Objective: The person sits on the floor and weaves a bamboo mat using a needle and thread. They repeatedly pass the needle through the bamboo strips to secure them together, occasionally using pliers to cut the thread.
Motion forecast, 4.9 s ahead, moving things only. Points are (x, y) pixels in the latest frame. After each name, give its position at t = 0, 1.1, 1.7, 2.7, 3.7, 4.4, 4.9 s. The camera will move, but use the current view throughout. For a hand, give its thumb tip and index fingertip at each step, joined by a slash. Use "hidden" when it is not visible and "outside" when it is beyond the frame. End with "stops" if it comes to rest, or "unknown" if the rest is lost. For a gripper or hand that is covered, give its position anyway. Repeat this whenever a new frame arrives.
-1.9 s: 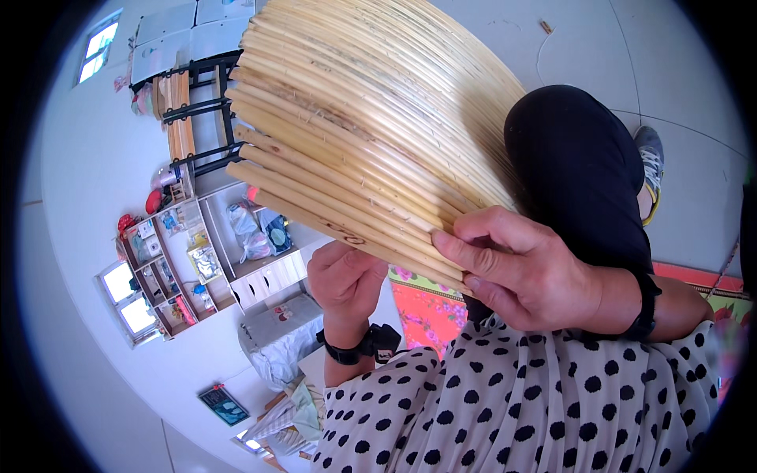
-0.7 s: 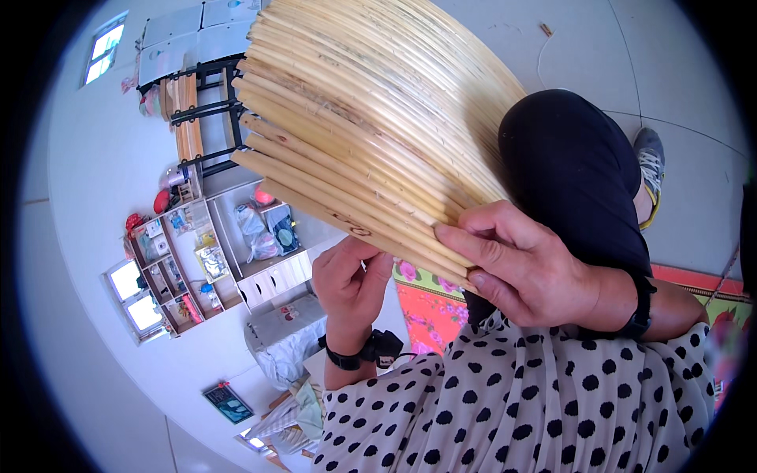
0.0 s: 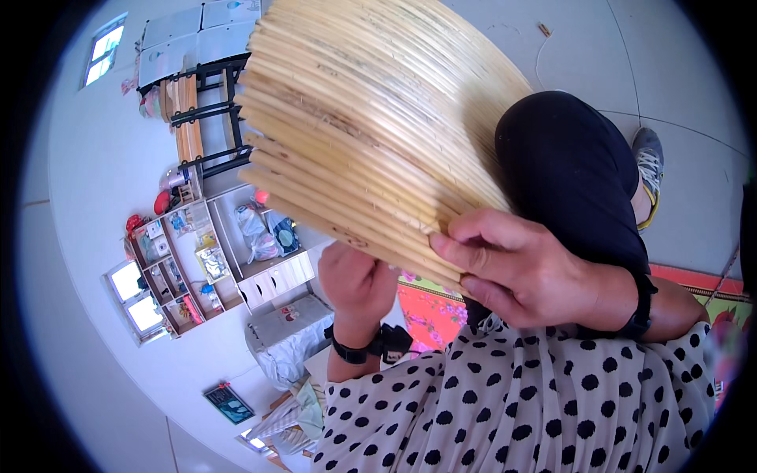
round woven bamboo mat: (384, 124) (421, 119) (464, 113) (454, 121) (454, 122) (440, 118) (434, 136)
needle with white thread: hidden (452, 198) (494, 164) (487, 182) (499, 179) (497, 182) (474, 176)
dark metal pliers: hidden (465, 278) (465, 278) (440, 219) (528, 209) (517, 212) (486, 211)
left hand: (397, 242)/(388, 240) (380, 213)/(362, 190) (448, 242)/(442, 238) (446, 226)/(449, 217) (519, 263)/(516, 243) (514, 267)/(503, 257) (489, 258)/(479, 248)
right hand: (474, 272)/(436, 239) (479, 264)/(477, 212) (511, 162)/(556, 198) (508, 189)/(537, 221) (503, 196)/(529, 220) (493, 195)/(514, 220) (460, 200)/(477, 218)

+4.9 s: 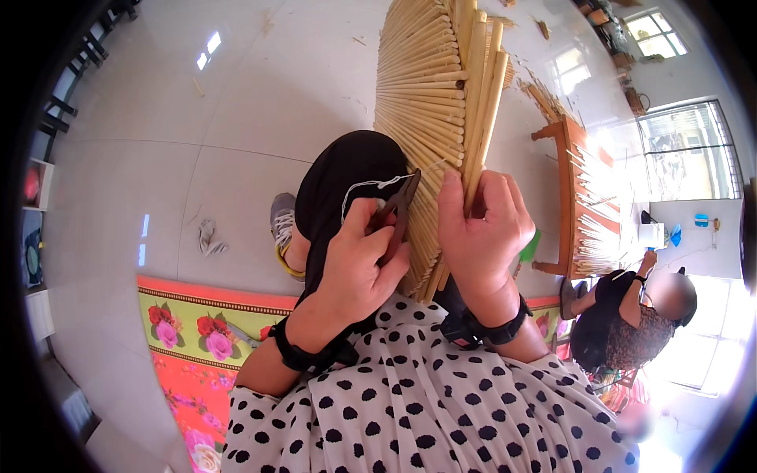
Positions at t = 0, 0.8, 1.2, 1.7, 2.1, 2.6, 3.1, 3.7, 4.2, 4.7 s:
round woven bamboo mat: (440, 124) (441, 126) (439, 132) (439, 132) (439, 132) (439, 132) (435, 115) (447, 108) stops
needle with white thread: (420, 171) (341, 170) (378, 207) (393, 284) (393, 282) (430, 219) (462, 163) (475, 172) (477, 172) (467, 166)
dark metal pliers: (399, 210) (341, 210) (381, 239) (243, 294) (244, 301) (247, 312) stops
left hand: (404, 252)/(397, 241) (356, 256)/(337, 265) (383, 289)/(359, 299) (255, 297)/(247, 302) (276, 261)/(274, 244) (402, 210)/(404, 197) (452, 175)/(435, 167) (464, 177)/(447, 170) (463, 181)/(450, 176) (458, 173)/(446, 167)
right hand: (448, 174)/(468, 186) (470, 171)/(484, 180) (426, 210)/(431, 195) (455, 275)/(446, 264) (464, 282)/(444, 267) (505, 196)/(513, 175) (482, 173)/(481, 154) (492, 178)/(497, 167) (490, 179)/(495, 158) (485, 179)/(497, 181)

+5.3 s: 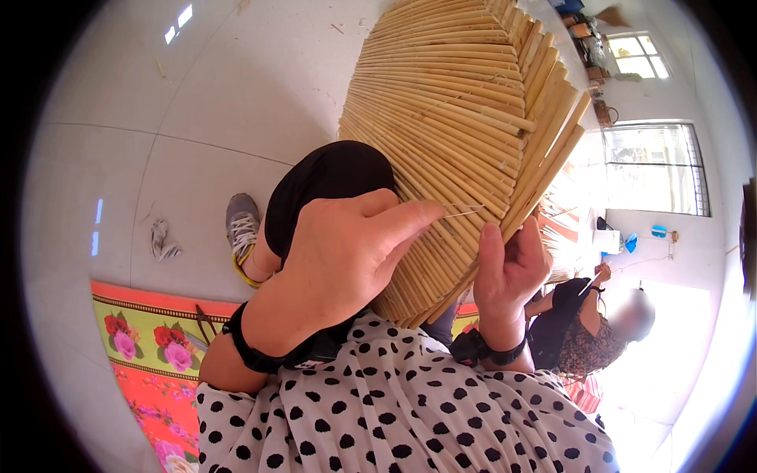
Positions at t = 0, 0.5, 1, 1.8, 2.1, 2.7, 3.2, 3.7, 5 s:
round woven bamboo mat: (455, 142) (458, 141) (458, 142) (462, 147) (464, 147) (471, 139) (460, 119) (434, 115) (398, 107)
needle with white thread: (459, 214) (467, 204) (465, 213) (463, 217) (467, 215) (442, 212) (421, 211) (397, 220) hidden
left hand: (420, 228)/(432, 212) (424, 218)/(438, 204) (423, 229)/(442, 211) (410, 232)/(438, 216) (417, 231)/(441, 216) (426, 224)/(452, 204) (398, 221)/(432, 200) (380, 232)/(404, 210) (339, 230)/(359, 221)
right hand: (483, 222)/(495, 233) (491, 221)/(499, 237) (486, 223)/(495, 228) (476, 228)/(490, 226) (475, 228)/(490, 228) (461, 222)/(481, 222) (437, 232)/(466, 221) (422, 270)/(464, 220) (412, 287)/(438, 230)

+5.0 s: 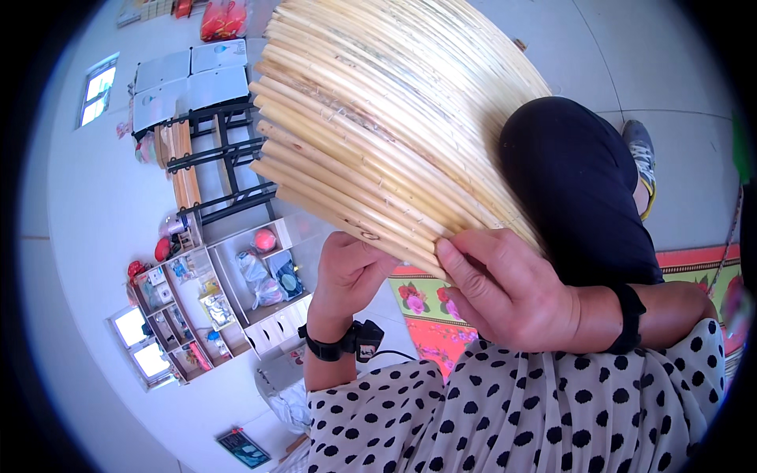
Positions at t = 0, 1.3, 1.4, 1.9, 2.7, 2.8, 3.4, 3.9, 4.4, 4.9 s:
round woven bamboo mat: (396, 130) (392, 134) (393, 135) (388, 136) (415, 138) (410, 134) (422, 135) (440, 138) (459, 138) (459, 134)
left hand: (400, 251)/(410, 241) (406, 240)/(407, 235) (408, 239)/(410, 233) (413, 231)/(419, 228) (441, 223)/(450, 215) (438, 222)/(443, 217) (438, 232)/(441, 231) (427, 235)/(432, 232) (434, 226)/(433, 223) (440, 219)/(436, 217)
right hand: (468, 287)/(445, 243) (466, 283)/(447, 237) (468, 285)/(448, 238) (460, 287)/(454, 234) (457, 227)/(474, 234) (454, 228)/(469, 238) (470, 230)/(479, 228) (475, 228)/(488, 227) (495, 218)/(502, 218) (499, 217)/(509, 217)

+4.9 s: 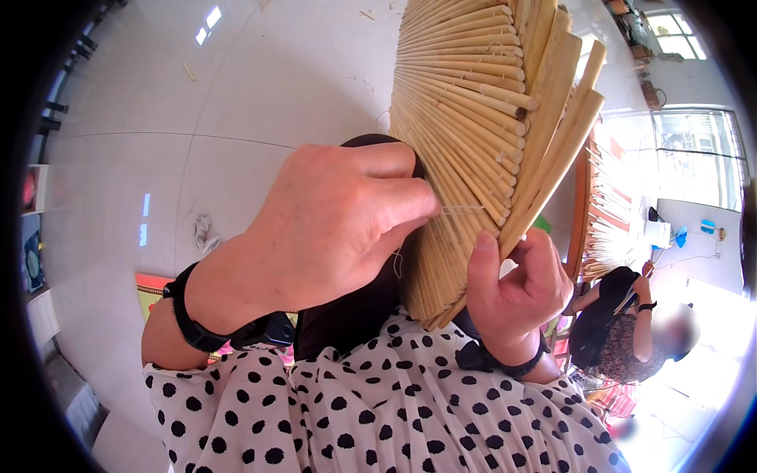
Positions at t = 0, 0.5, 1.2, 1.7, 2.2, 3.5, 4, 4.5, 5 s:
round woven bamboo mat: (483, 142) (484, 140) (483, 139) (468, 123) (455, 98) (449, 96) stops
needle with white thread: (459, 209) (459, 212) (463, 211) (422, 215) hidden hidden hidden hidden hidden
left hand: (410, 214)/(423, 208) (409, 216)/(425, 209) (418, 218)/(426, 208) (382, 218)/(390, 213) (350, 218)/(373, 209) (351, 216)/(364, 211) (351, 209)/(361, 206) (356, 209)/(367, 206) (356, 215)/(365, 209)
right hand: (477, 231)/(499, 232) (477, 231)/(499, 232) (474, 233)/(496, 233) (447, 236)/(479, 236) (430, 261)/(474, 231) (423, 271)/(464, 233) stops

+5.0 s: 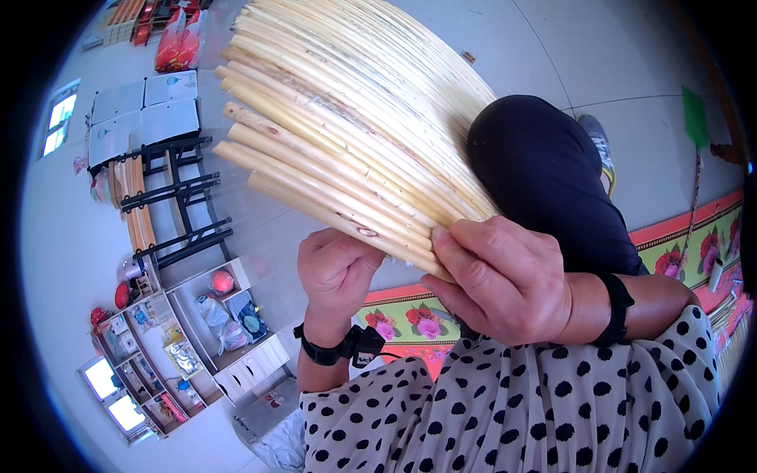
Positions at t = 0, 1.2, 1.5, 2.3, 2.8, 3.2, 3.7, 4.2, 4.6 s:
round woven bamboo mat: (357, 132) (373, 131) (378, 125) (374, 129) (387, 134) (393, 129) (405, 144) (410, 140) (406, 158)
needle with white thread: hidden hidden hidden hidden (423, 218) (449, 206) (464, 204) (475, 196) hidden
left hand: (385, 239)/(382, 236) (364, 249)/(373, 234) (363, 261)/(369, 242) (391, 235)/(393, 230) (408, 223)/(408, 221) (421, 220)/(417, 214) (421, 216)/(416, 219) (425, 212)/(414, 206) (369, 203)/(338, 181)
right hand: (441, 271)/(446, 235) (461, 295)/(440, 253) (459, 289)/(440, 249) (462, 275)/(447, 221) (467, 263)/(453, 218) (470, 256)/(456, 211) (473, 248)/(457, 203) (464, 251)/(460, 200) (459, 209)/(447, 169)

